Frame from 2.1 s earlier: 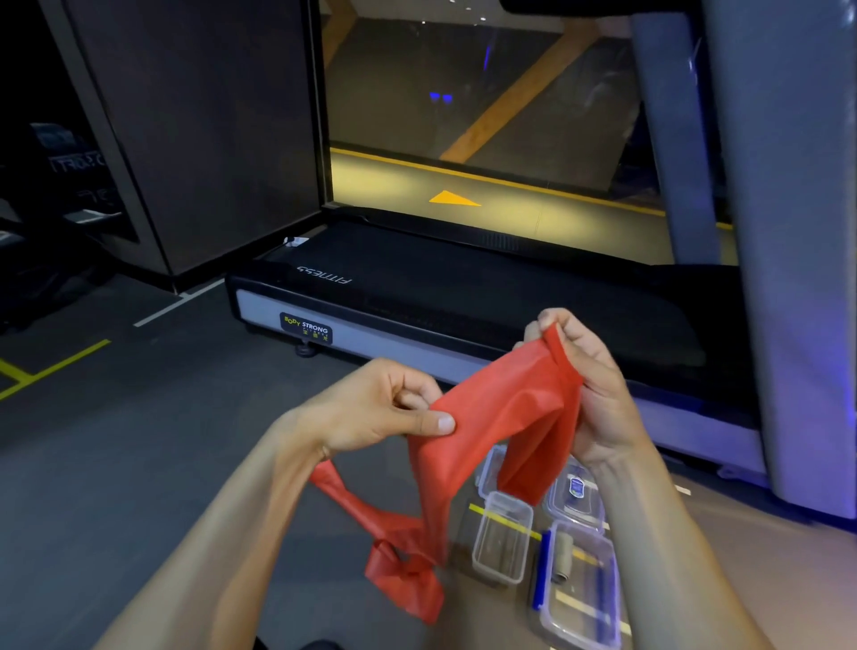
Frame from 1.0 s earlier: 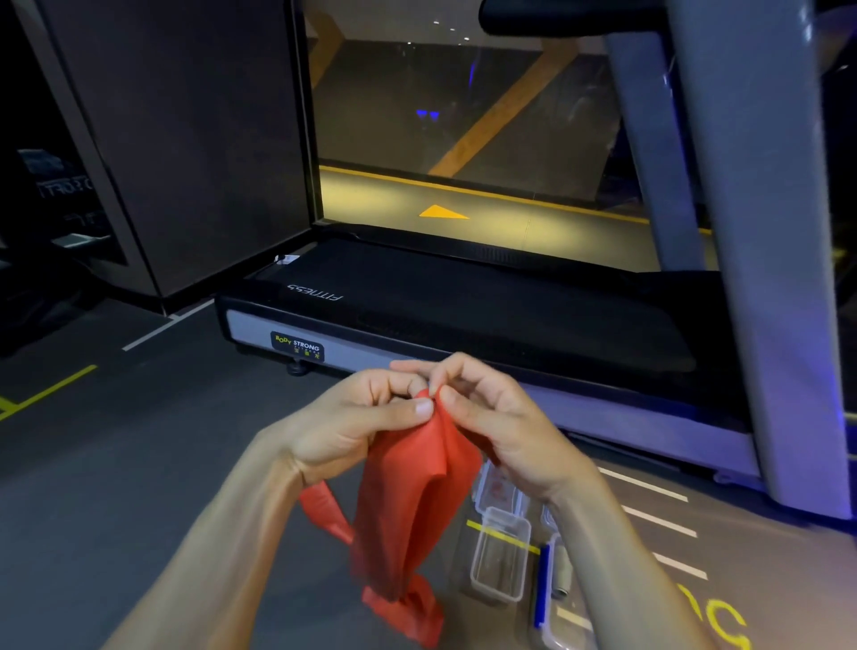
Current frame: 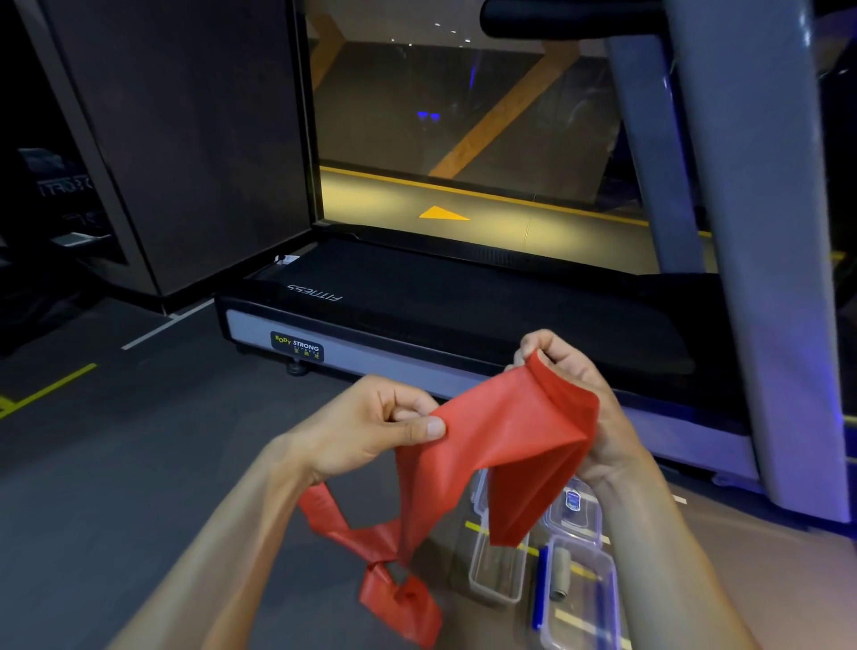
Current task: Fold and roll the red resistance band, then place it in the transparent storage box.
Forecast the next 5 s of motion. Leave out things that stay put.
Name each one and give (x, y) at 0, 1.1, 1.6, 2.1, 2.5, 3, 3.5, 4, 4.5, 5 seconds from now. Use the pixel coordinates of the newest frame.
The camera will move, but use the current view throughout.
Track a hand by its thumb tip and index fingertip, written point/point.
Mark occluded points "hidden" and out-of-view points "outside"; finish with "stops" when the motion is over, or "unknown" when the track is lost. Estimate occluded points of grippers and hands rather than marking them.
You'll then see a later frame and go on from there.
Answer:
red resistance band: (489, 429) (422, 475) (459, 454) (465, 441) (459, 450) (418, 472) (413, 481) (483, 446) (497, 440) (497, 440)
left hand: (445, 427)/(439, 443) (443, 424)/(432, 441) (445, 439)/(442, 438) (442, 423)/(445, 433) (441, 424)/(420, 436) (437, 405)/(427, 427) (437, 429)/(429, 445) (437, 445)/(432, 451) (446, 465)/(427, 443) (442, 453)/(432, 445)
right hand: (517, 354)/(522, 359) (441, 404)/(442, 412) (500, 362)/(495, 368) (508, 365)/(506, 368) (499, 375)/(495, 379) (444, 377)/(441, 385) (432, 410)/(433, 419) (527, 331)/(535, 344) (520, 342)/(525, 352) (538, 335)/(537, 346)

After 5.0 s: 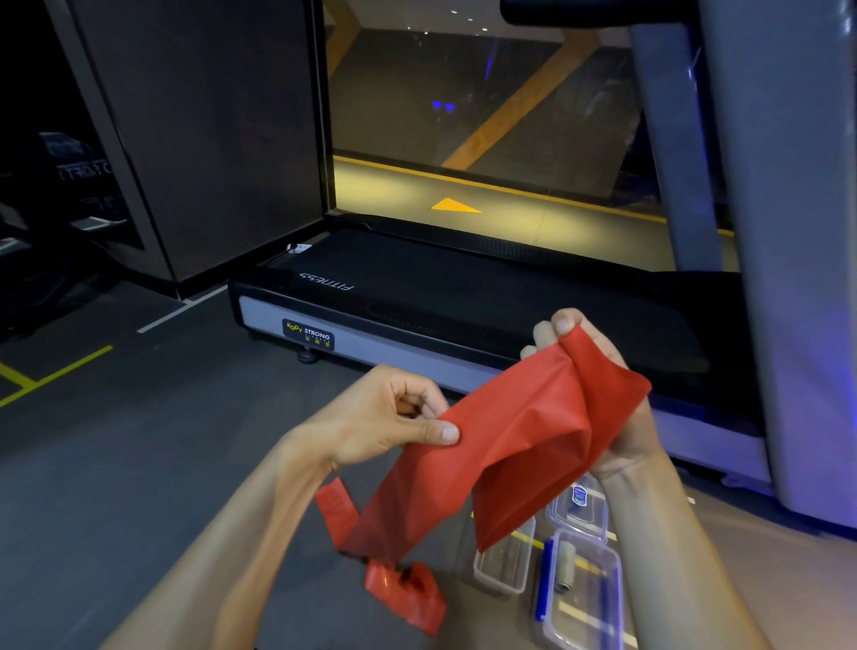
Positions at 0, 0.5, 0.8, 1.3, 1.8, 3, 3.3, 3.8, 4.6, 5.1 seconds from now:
red resistance band: (512, 429) (512, 428) (514, 425) (453, 423) (426, 438) (493, 445) (494, 446) (434, 427) (420, 473) (493, 451)
left hand: (455, 441)/(446, 433) (457, 431)/(450, 434) (452, 433)/(445, 435) (413, 398)/(386, 400) (419, 413)/(421, 404) (462, 447)/(454, 442) (456, 440)/(453, 440) (427, 392)/(411, 391) (450, 423)/(444, 431) (449, 440)/(447, 441)
right hand: (558, 324)/(556, 336) (555, 324)/(564, 336) (562, 330)/(558, 339) (499, 377)/(498, 381) (461, 392)/(459, 399) (526, 340)/(530, 340) (531, 344)/(541, 345) (482, 388)/(481, 391) (446, 403)/(445, 410) (531, 338)/(537, 344)

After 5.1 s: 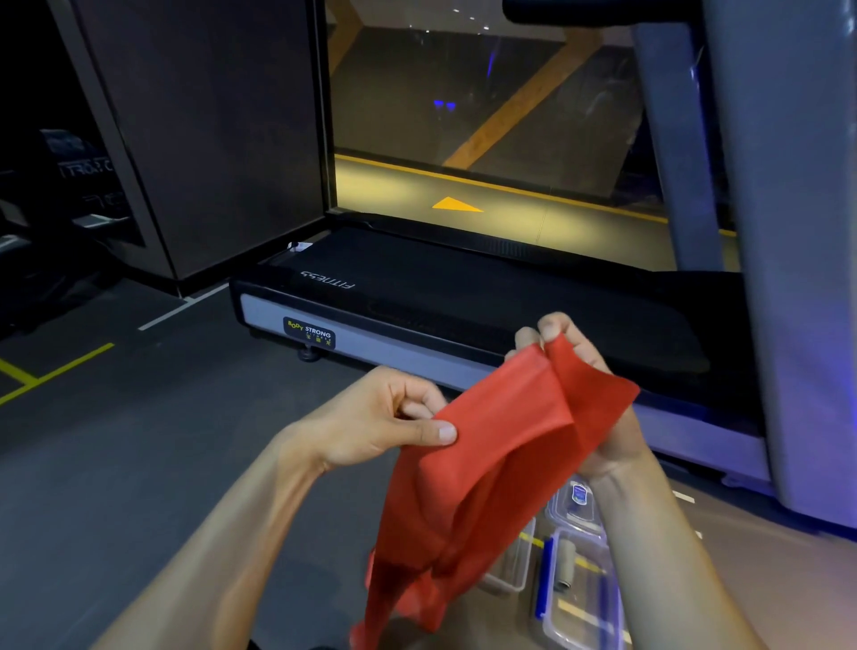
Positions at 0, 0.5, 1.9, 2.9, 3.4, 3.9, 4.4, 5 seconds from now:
red resistance band: (495, 449) (502, 441) (456, 441) (488, 441) (496, 440) (447, 433) (431, 467) (490, 428)
left hand: (452, 438)/(450, 439) (454, 425)/(458, 431) (442, 403)/(438, 415) (451, 448)/(447, 464) (459, 439)/(450, 445) (428, 399)/(406, 406) (449, 415)/(434, 424) (450, 445)/(442, 444)
right hand: (534, 336)/(540, 343) (556, 339)/(558, 342) (498, 386)/(495, 388) (507, 348)/(507, 352) (523, 345)/(537, 342) (480, 391)/(480, 391) (447, 374)/(444, 383) (508, 350)/(503, 352)

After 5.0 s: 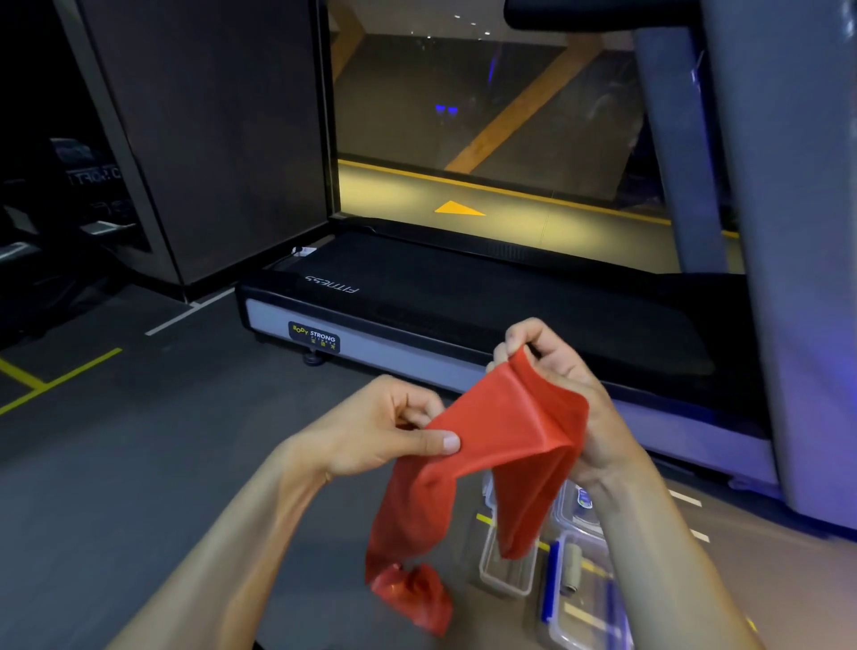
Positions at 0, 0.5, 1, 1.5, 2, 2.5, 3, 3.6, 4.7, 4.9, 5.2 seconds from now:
red resistance band: (495, 429) (493, 464) (494, 466) (504, 419) (491, 442) (510, 430) (504, 446) (500, 419) (504, 429) (503, 430) (497, 431)
left hand: (456, 446)/(448, 445) (468, 418)/(465, 452) (455, 457)/(461, 438) (444, 401)/(457, 406) (464, 433)/(465, 420) (470, 475)/(476, 412) (429, 481)/(480, 455) (438, 414)/(427, 438) (448, 443)/(448, 428) (445, 429)/(445, 427) (441, 432)/(434, 428)
right hand: (513, 352)/(508, 355) (521, 351)/(519, 357) (506, 361)/(502, 363) (521, 336)/(520, 338) (526, 327)/(527, 333) (531, 323)/(530, 328) (524, 330)/(526, 332) (527, 333)/(525, 336) (534, 334)/(535, 339) stops

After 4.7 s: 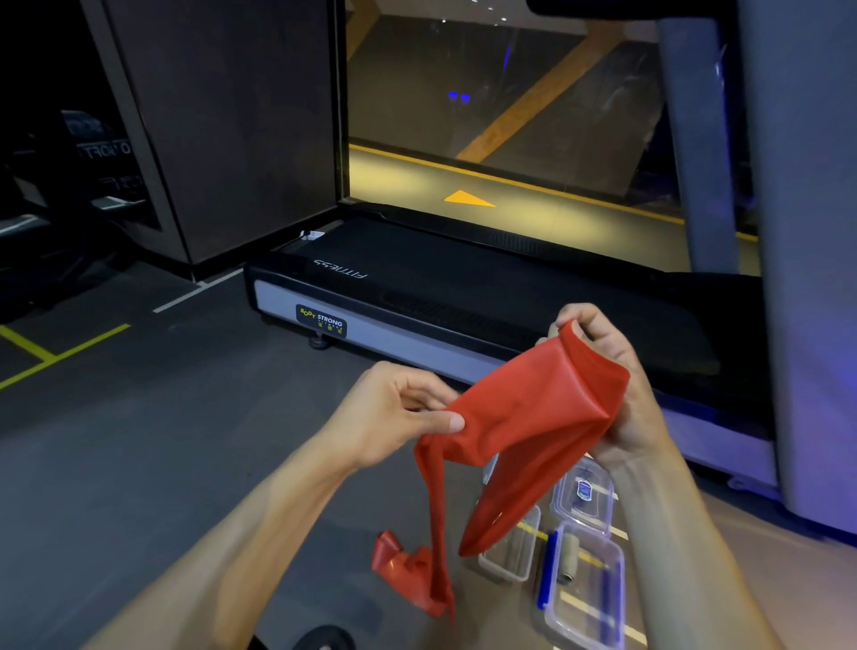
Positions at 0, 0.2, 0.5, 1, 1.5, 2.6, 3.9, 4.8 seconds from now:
red resistance band: (522, 415) (522, 416) (516, 417) (506, 414) (466, 450) (494, 468) (523, 425) (529, 399)
left hand: (465, 427)/(464, 413) (463, 413)/(462, 411) (458, 416)/(451, 412) (449, 408)/(439, 415) (457, 390)/(439, 393) (468, 442)/(473, 447) (478, 446)/(481, 375) (437, 441)/(446, 426)
right hand: (557, 323)/(559, 327) (557, 326)/(559, 329) (556, 325)/(554, 331) (555, 340)/(559, 344) (501, 365)/(497, 372) (519, 342)/(518, 346) (557, 311)/(556, 317) (560, 299)/(562, 307)

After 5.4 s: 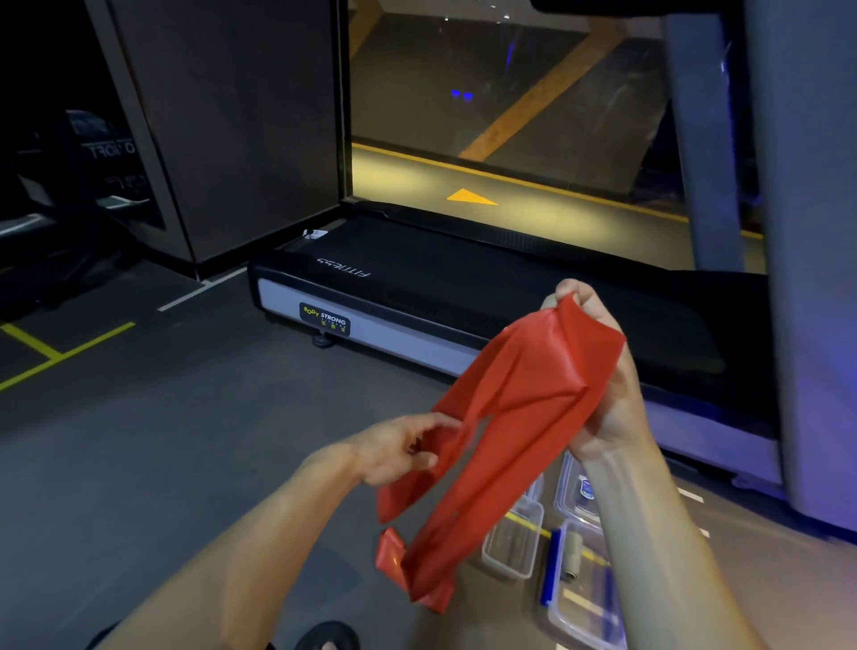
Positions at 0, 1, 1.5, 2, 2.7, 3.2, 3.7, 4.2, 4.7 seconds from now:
red resistance band: (522, 409) (520, 412) (515, 418) (518, 414) (524, 415) (496, 414) (453, 475) (485, 448) (499, 435)
left hand: (433, 461)/(459, 438) (425, 482)/(451, 437) (443, 421)/(484, 402) (471, 385)/(483, 389) (466, 397)/(475, 388) (456, 386)/(447, 390) (468, 407)/(468, 412) (479, 434)/(462, 437) (474, 427)/(475, 429)
right hand: (558, 299)/(555, 303) (553, 298)/(551, 306) (541, 306)/(536, 310) (557, 308)/(549, 313) (563, 313)/(557, 316) (533, 350)/(530, 358) (470, 383)/(468, 389) (515, 351)/(512, 355) (541, 345)/(541, 351)

